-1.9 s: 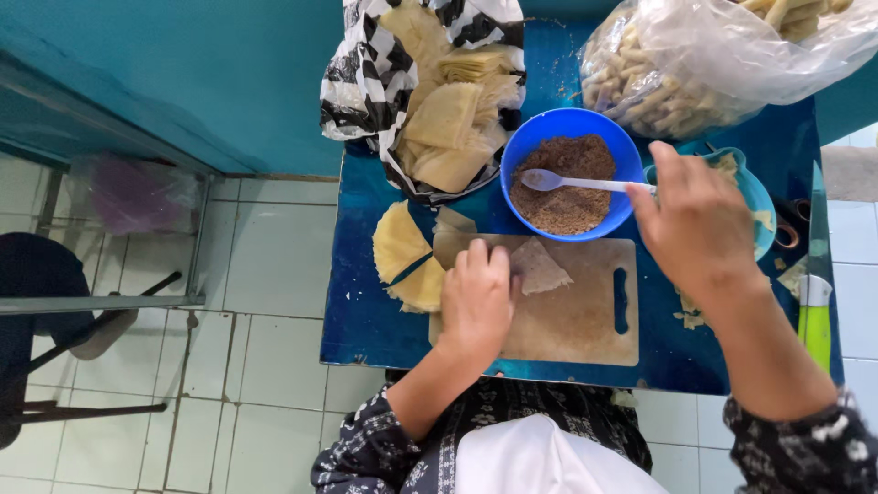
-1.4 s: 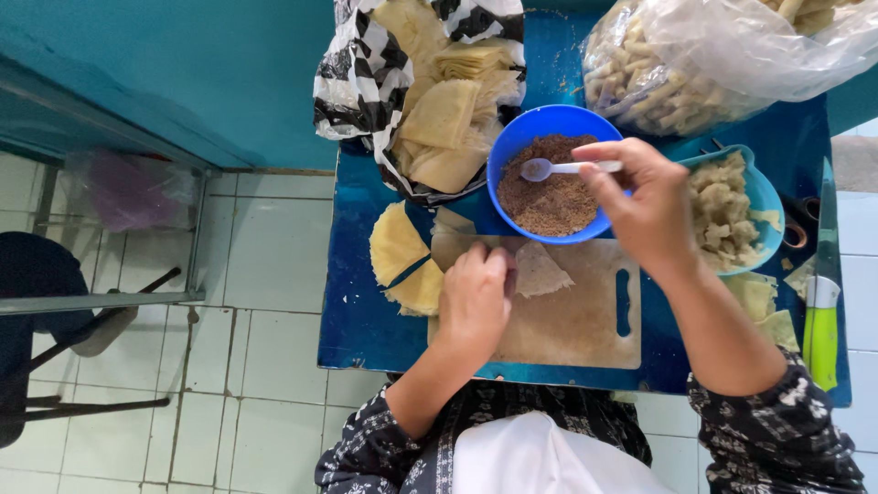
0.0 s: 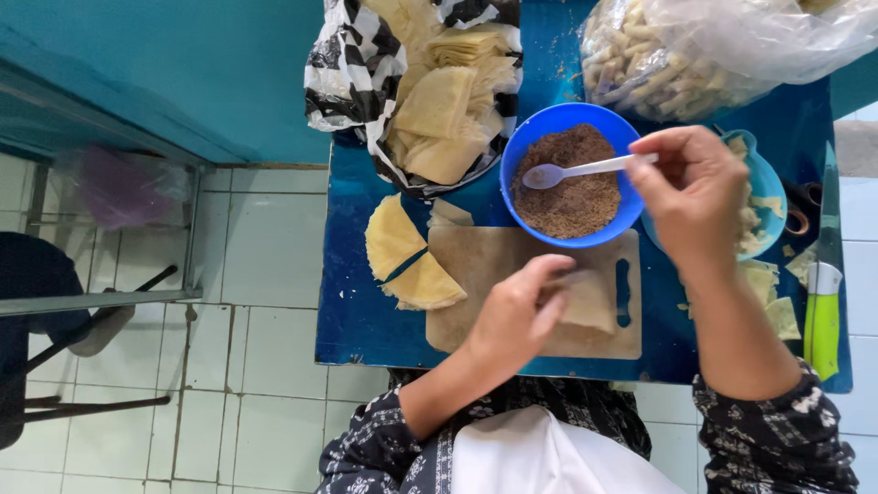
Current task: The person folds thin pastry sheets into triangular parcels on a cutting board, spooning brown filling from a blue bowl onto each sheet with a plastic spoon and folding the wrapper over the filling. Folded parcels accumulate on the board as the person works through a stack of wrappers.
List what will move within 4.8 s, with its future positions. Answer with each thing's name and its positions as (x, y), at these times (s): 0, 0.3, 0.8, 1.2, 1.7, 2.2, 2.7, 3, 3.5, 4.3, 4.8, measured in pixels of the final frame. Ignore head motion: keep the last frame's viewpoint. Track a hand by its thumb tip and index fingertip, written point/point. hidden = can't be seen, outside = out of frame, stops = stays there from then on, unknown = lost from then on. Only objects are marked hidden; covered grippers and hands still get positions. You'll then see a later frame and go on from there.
white plastic spoon: (589, 167) (572, 202) (614, 200) (620, 297) (562, 338) (605, 185) (601, 179) stops
thin pastry wrapper for a small roll: (583, 299) (546, 293) (537, 293) (537, 293) (537, 293) (537, 293) (537, 287) stops
left hand: (565, 296)/(568, 263) (525, 295)/(525, 264) (513, 296)/(512, 257) (508, 300)/(497, 261) (513, 300)/(503, 262) (523, 297)/(523, 252) (523, 301)/(521, 291) (528, 302)/(522, 290) (529, 302)/(522, 294) (526, 307)/(533, 285) (522, 326)/(529, 299)
right hand: (633, 159)/(636, 147) (580, 202)/(571, 196) (670, 185)/(642, 191) (668, 290)/(642, 288) (579, 383)/(570, 365) (618, 185)/(629, 177) (569, 311)/(579, 300) (572, 306)/(574, 295) (570, 307)/(576, 301) (552, 310)/(550, 294) (555, 311)/(552, 300)

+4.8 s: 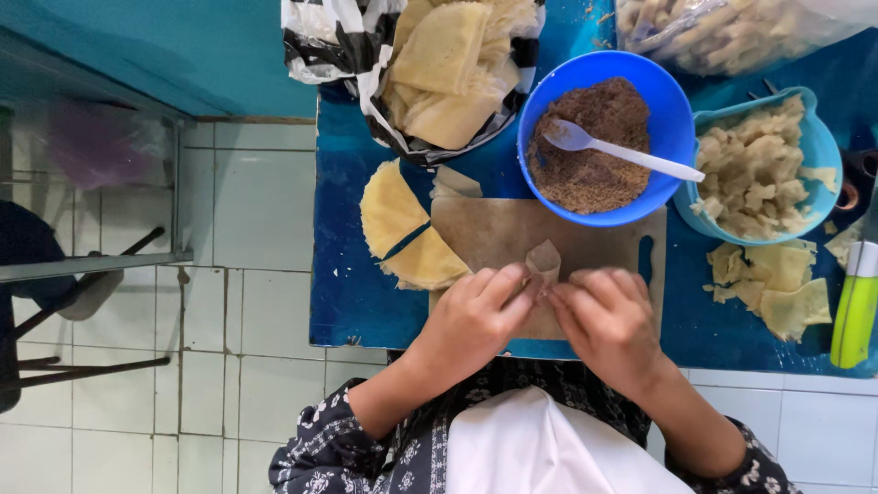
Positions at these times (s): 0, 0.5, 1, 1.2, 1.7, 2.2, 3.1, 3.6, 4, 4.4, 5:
left hand: (524, 313)/(532, 284) (532, 287)/(531, 277) (530, 282)/(529, 269) (533, 273)/(522, 268) (527, 281)/(539, 260) (519, 282)/(534, 252) (495, 285)/(502, 236) (524, 312)/(521, 276) (466, 297)/(459, 270) (374, 220)/(351, 189) (321, 229)/(278, 193)
right hand: (558, 296)/(557, 285) (555, 286)/(558, 274) (556, 281)/(556, 268) (554, 277)/(553, 265) (549, 282)/(550, 265) (555, 274)/(554, 259) (550, 281)/(545, 249) (763, 136)/(779, 124) unknown

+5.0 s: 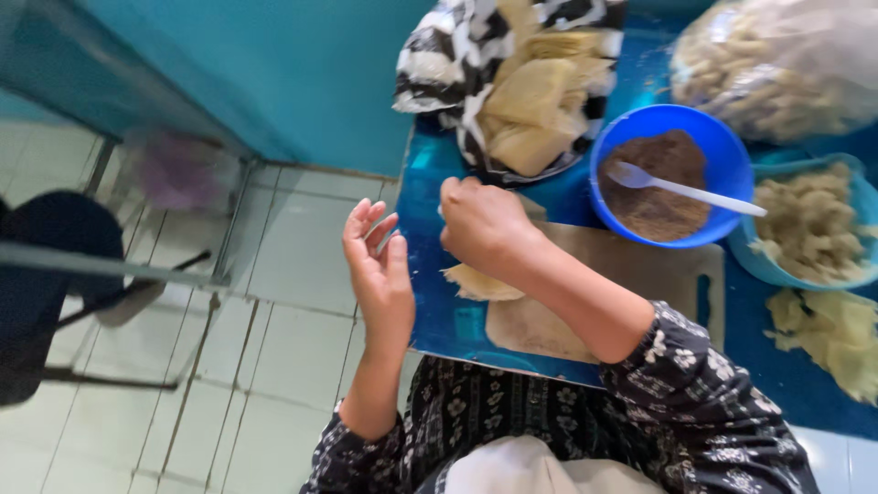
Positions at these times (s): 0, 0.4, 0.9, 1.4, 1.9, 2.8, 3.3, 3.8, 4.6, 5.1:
stack of yellow triangular wrappers: (461, 233) (457, 241) (571, 344) (562, 324) (517, 315) (456, 309) (482, 316) (495, 325) (502, 304) (516, 314)
thin triangular pastry sheet: hidden hidden hidden hidden (570, 312) (554, 293) (566, 261) (584, 273) stops
left hand: (396, 240)/(366, 203) (435, 242)/(462, 202) (571, 336)/(589, 292) (549, 313)/(567, 287) (546, 320)/(538, 299) (485, 298)/(479, 285) (499, 307)/(499, 289) (508, 315)/(507, 294) (509, 295)/(507, 273) (546, 311)/(545, 300)
right hand: (450, 227)/(459, 202) (471, 284)/(481, 254) (618, 340)/(608, 330) (603, 352)/(608, 328) (605, 317)/(615, 310) (578, 285)/(574, 246) (598, 267)/(591, 231) (573, 309)/(577, 290) (632, 318)/(617, 285) (601, 318)/(597, 309)

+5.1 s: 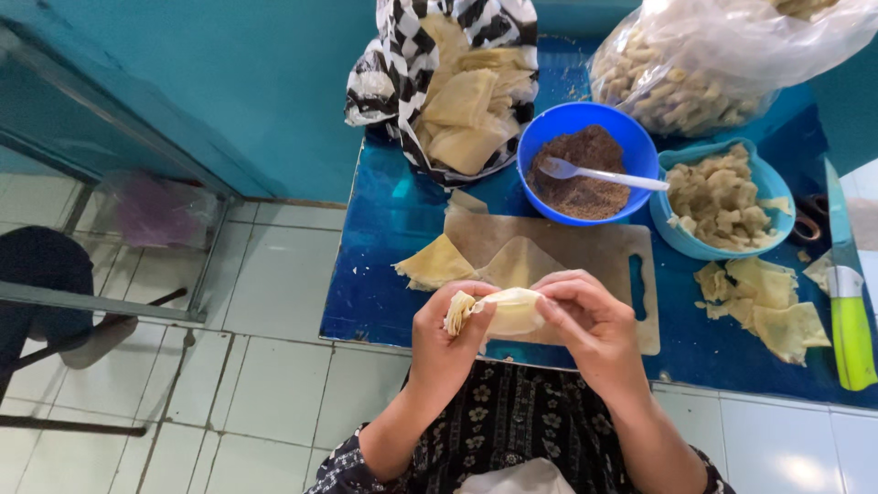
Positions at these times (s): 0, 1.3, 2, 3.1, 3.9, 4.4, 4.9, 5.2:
stack of yellow triangular wrappers: (465, 312) (495, 338) (485, 344) (482, 326) (465, 304) (494, 302) (487, 295) (490, 295)
torn pale pastry scrap: (513, 309) (644, 263) (634, 265) stops
thin triangular pastry sheet: hidden hidden (551, 332) (527, 310) (519, 281) (526, 287) (522, 257) (522, 257)
left hand: (491, 304)/(491, 295) (507, 325)/(514, 314) (519, 343)/(518, 328) (503, 322)/(498, 307) (473, 303)/(472, 272) (485, 309)/(493, 275) (492, 303)/(490, 267) (469, 269)/(503, 245)
right hand: (544, 308)/(541, 300) (658, 287)/(665, 267) (586, 324)/(574, 316) (549, 310)/(550, 297) (570, 288)/(575, 278) (570, 294)/(574, 287) (573, 311)/(567, 294) (528, 324)/(532, 297)

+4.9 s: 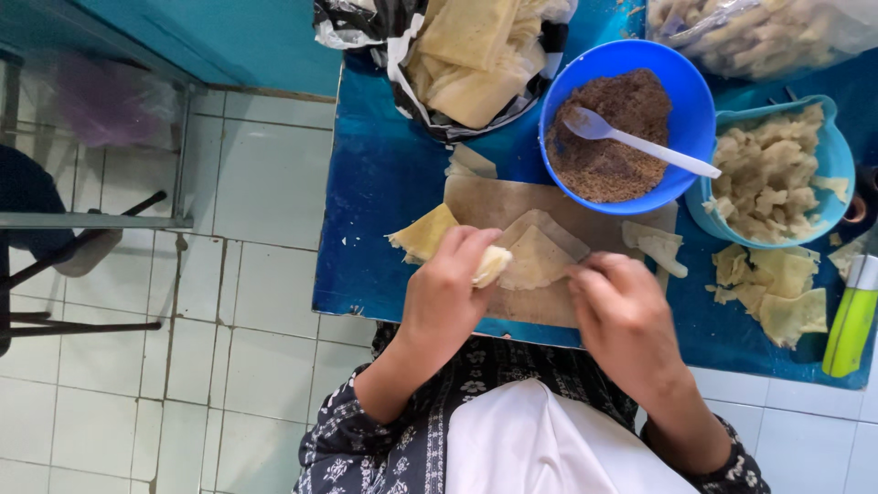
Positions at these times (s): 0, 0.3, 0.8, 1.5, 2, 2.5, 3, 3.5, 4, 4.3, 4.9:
stack of yellow triangular wrappers: (491, 265) (495, 278) (489, 281) (479, 284) (496, 296) (492, 305) (477, 296) (494, 300) (488, 297) (478, 297) (485, 313)
thin triangular pastry sheet: hidden hidden (537, 282) (550, 275) (530, 304) (543, 297) (524, 277) stops
thin triangular pastry sheet: hidden hidden hidden hidden hidden hidden hidden hidden (525, 302) (529, 290) (534, 321)
left hand: (496, 272)/(497, 235) (474, 255)/(513, 215) (490, 271)/(516, 228) (464, 265)/(491, 253) (514, 297)/(523, 286) (519, 304)/(513, 289) (500, 297)/(486, 273) (482, 301)/(512, 245) (499, 295)/(513, 254) (482, 283)/(499, 265) (503, 310)/(506, 294)
right hand: (580, 286)/(576, 271) (532, 306)/(540, 283) (546, 290)/(541, 278) (571, 279)/(581, 262) (539, 343)/(541, 324) (563, 293)/(566, 283) (544, 267)/(553, 261) (508, 314)/(517, 295) (540, 310)/(538, 300) (564, 302)/(561, 294) (560, 340)/(553, 310)

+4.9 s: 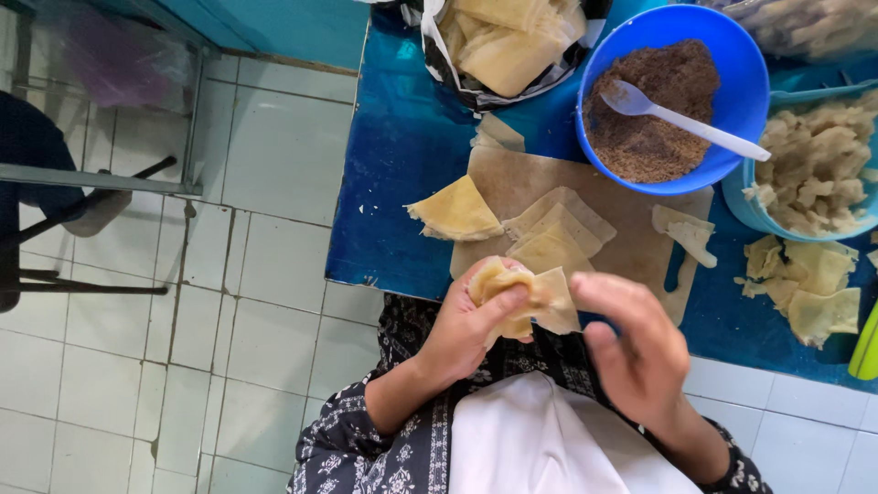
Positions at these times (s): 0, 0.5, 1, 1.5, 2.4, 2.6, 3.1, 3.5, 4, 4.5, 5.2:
stack of yellow triangular wrappers: (501, 292) (514, 288) (478, 279) (495, 299) (473, 287) (403, 231) (452, 204) (441, 209) stops
thin triangular pastry sheet: (554, 301) (551, 279) (545, 266) stops
thin triangular pastry sheet: hidden hidden hidden (517, 284) (563, 272) (626, 265) (540, 277) (539, 273) (560, 281) stops
left hand: (519, 290)/(523, 275) (529, 290)/(518, 275) (447, 259)/(483, 228) (497, 285)/(521, 234) (489, 280)/(481, 252) (414, 223)/(399, 204) (436, 226)/(450, 171) (428, 230)/(456, 180) (541, 320)/(555, 285) (547, 320)/(555, 285) (553, 324)/(558, 290)
right hand: (579, 322)/(574, 291) (566, 281)/(571, 272) (555, 279)/(562, 267) (523, 298)/(520, 289) (598, 274)/(583, 258) (639, 267)/(642, 249) (565, 299)/(554, 275) (549, 300)/(545, 276) (615, 302)/(610, 280) (734, 200)/(757, 179) (617, 290)/(560, 242)

